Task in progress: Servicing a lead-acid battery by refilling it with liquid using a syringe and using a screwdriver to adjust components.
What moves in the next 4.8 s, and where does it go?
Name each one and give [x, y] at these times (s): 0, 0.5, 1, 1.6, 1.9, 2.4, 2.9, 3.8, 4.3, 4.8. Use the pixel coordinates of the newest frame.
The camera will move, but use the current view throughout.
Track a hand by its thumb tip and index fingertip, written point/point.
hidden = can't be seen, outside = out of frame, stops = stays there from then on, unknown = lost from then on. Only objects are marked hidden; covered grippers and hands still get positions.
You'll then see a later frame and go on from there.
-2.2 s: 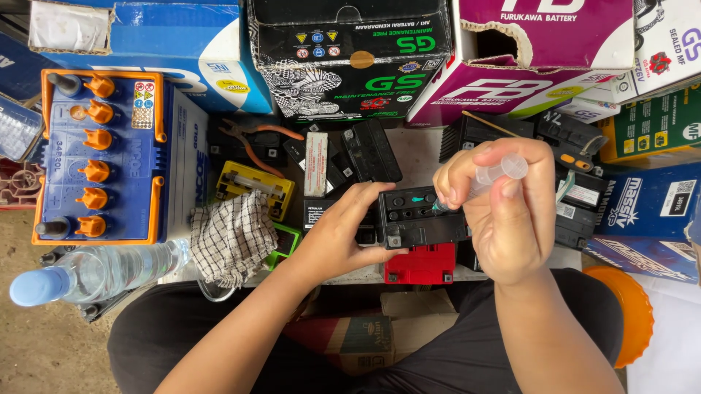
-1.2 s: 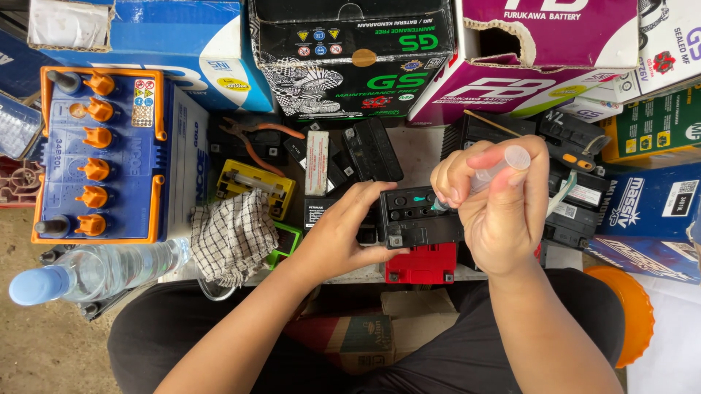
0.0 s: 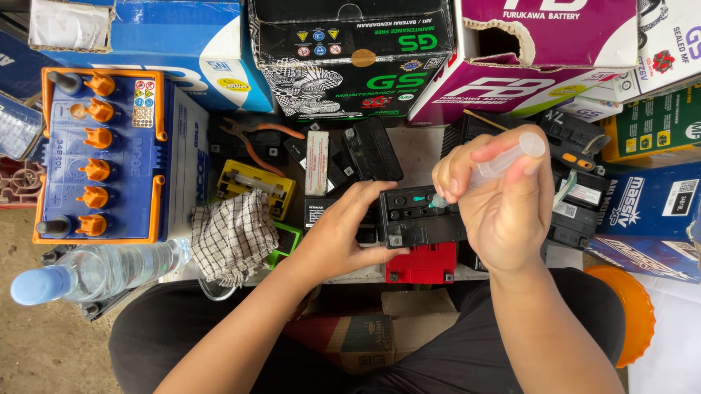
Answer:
clear plastic syringe: [485, 173] [461, 176] [459, 176] [466, 176] [472, 174] [482, 175] [484, 178] [466, 177] stops
left hand: [400, 255]/[393, 185] [419, 201]/[436, 156] [430, 210]/[446, 187] [436, 210]/[452, 186] [436, 209]/[454, 185] [443, 210]/[459, 183] [448, 209]/[464, 181] [443, 204]/[459, 178] [440, 205]/[457, 179] [438, 204]/[453, 180]
right hand: [534, 158]/[485, 157] [489, 159]/[460, 152] [475, 168]/[464, 146] [487, 159]/[479, 140] [499, 149]/[488, 132] [512, 157]/[595, 89] [515, 178]/[531, 146] [479, 174]/[497, 139] [486, 165]/[481, 122] [480, 161]/[469, 136]

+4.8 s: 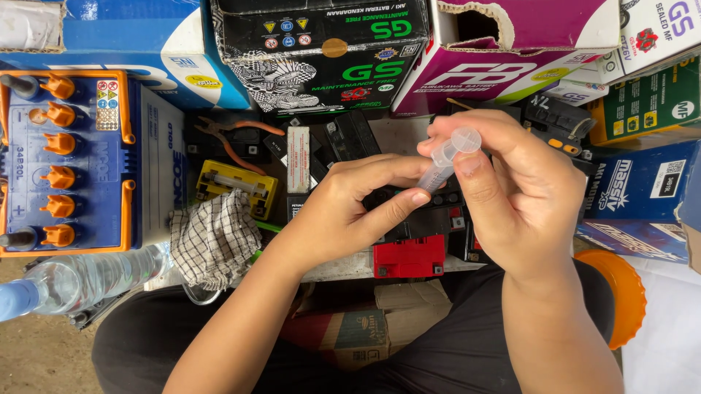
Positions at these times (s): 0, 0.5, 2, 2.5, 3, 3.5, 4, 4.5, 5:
right hand: [458, 154]/[446, 127] [444, 156]/[440, 137] [436, 150]/[436, 131] [443, 143]/[444, 128] [440, 150]/[446, 118] [435, 160]/[447, 129] [430, 154]/[446, 118] [440, 152]/[445, 124] [440, 149]/[455, 120]

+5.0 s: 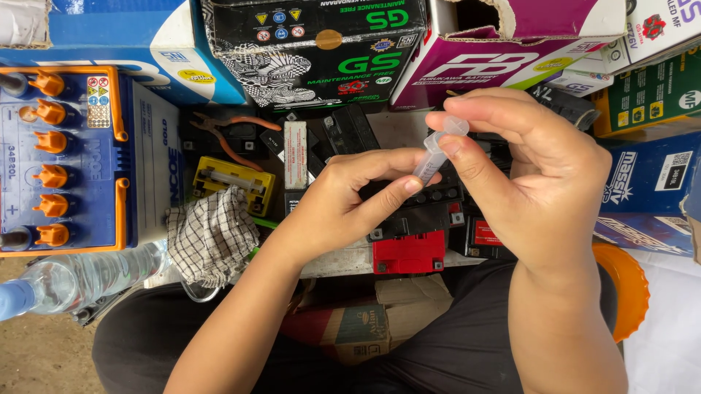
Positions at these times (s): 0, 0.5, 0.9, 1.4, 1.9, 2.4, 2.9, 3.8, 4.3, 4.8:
clear plastic syringe: [434, 156] [435, 154] [435, 151] [437, 150] [437, 149] [438, 150] [440, 148] [444, 146] stops
right hand: [441, 142]/[457, 111] [444, 137]/[470, 97] [448, 131]/[485, 82] [453, 125]/[488, 91] [451, 127]/[493, 86] [448, 135]/[477, 75] [457, 127]/[498, 72] [464, 118]/[507, 64] stops

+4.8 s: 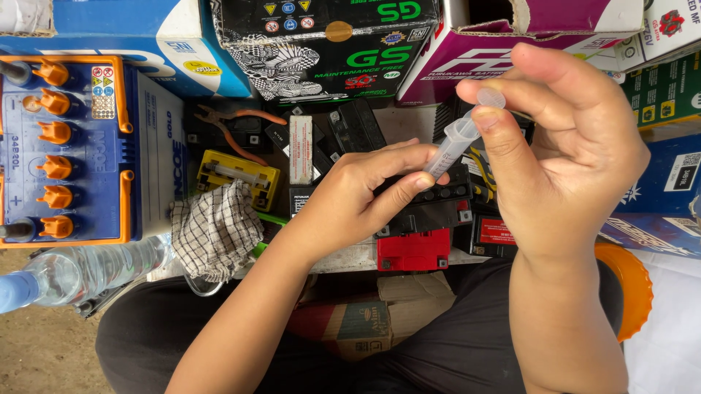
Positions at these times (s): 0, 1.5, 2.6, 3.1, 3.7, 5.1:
clear plastic syringe: [458, 139] [462, 134] [467, 131] [468, 130] [450, 128] [435, 149]
left hand: [428, 182]/[446, 156] [429, 182]/[447, 156] [429, 183]/[446, 156] [429, 183]/[448, 161] [419, 176]/[437, 155] [414, 184]/[431, 160]
right hand: [480, 109]/[530, 55] [490, 97]/[553, 45] [499, 81]/[573, 33] [499, 88]/[551, 39] [446, 161]/[481, 62] [441, 164]/[449, 111]

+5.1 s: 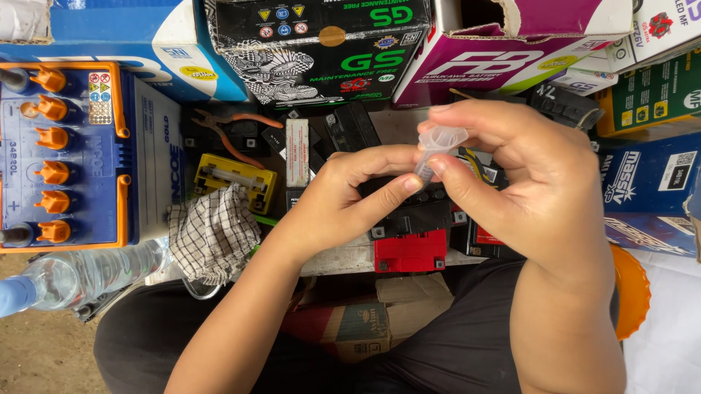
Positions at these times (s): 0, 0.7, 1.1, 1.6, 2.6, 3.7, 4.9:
clear plastic syringe: [432, 151] [420, 159] [428, 162] [430, 167] [425, 197] [459, 151] [453, 147]
left hand: [411, 186]/[427, 162] [405, 191]/[423, 157] [413, 193]/[428, 161] [411, 199]/[426, 167] [406, 212]/[419, 185] [428, 179]/[457, 153] [426, 180]/[448, 159]
right hand: [438, 166]/[444, 114] [427, 168]/[415, 116] [442, 156]/[439, 120] [446, 165]/[447, 120] [433, 202]/[435, 154] [486, 142]/[501, 75] [469, 129]/[526, 40]

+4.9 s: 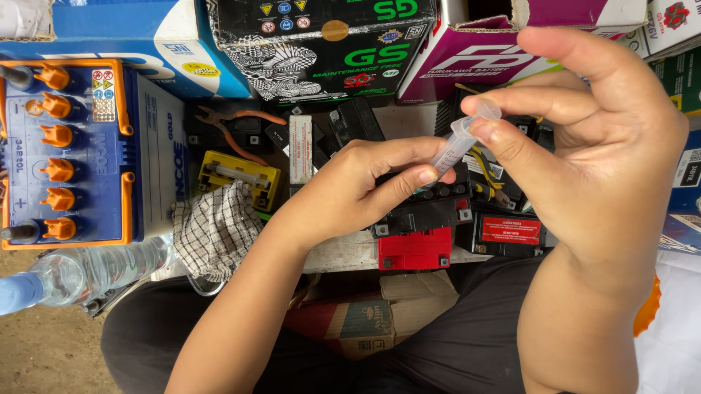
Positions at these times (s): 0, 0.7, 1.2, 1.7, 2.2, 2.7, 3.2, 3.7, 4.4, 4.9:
clear plastic syringe: [458, 143] [463, 138] [471, 133] [477, 129] [483, 128] [489, 123] [496, 116] [507, 113] [522, 110] [527, 108]
right hand: [474, 124]/[535, 30] [481, 118]/[555, 29] [506, 108]/[584, 18] [513, 93]/[592, 13] [532, 83]/[601, 5] [548, 70]/[561, 36] [570, 51]/[581, 17] [600, 42]/[614, 6] [642, 37]/outside [652, 32]/[637, 2]

